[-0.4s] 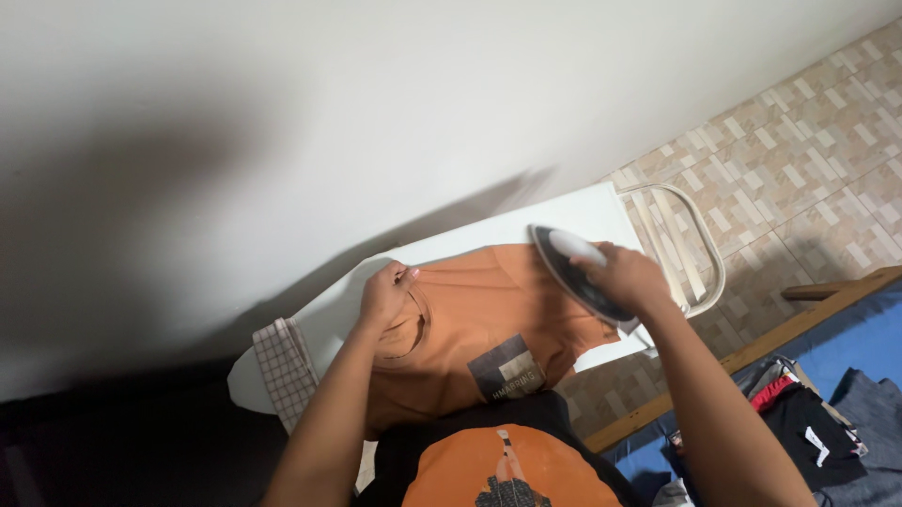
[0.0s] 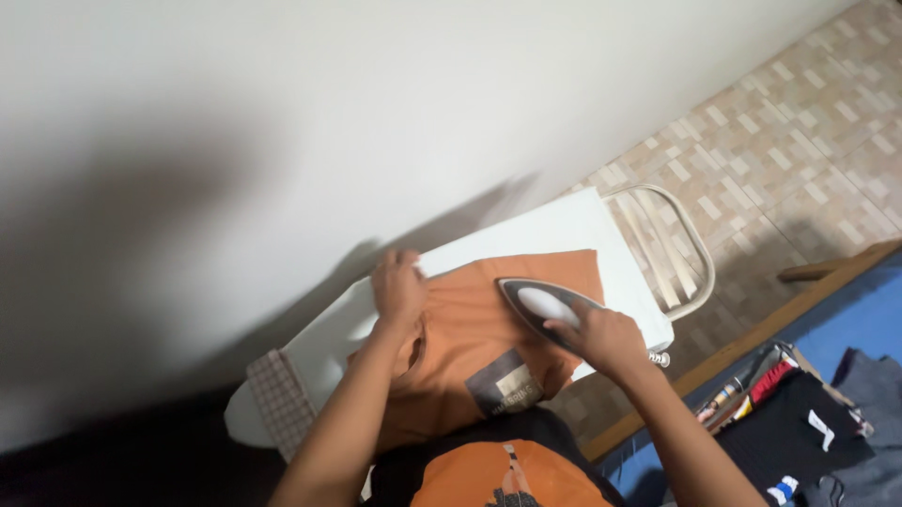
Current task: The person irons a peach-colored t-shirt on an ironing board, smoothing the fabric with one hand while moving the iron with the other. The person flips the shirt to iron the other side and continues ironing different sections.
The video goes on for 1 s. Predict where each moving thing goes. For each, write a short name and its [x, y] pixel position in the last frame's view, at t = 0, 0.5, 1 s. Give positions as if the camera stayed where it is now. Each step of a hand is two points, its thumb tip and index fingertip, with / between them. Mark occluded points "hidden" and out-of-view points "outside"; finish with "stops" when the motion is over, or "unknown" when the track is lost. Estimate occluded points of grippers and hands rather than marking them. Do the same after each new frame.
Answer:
gray and white clothes iron: [552, 310] [536, 304] [582, 292]
left hand: [418, 268]/[415, 259] [562, 242]/[554, 239] [508, 241]/[493, 248]
right hand: [546, 322]/[575, 309] [519, 319]/[553, 316] [577, 285]/[604, 289]

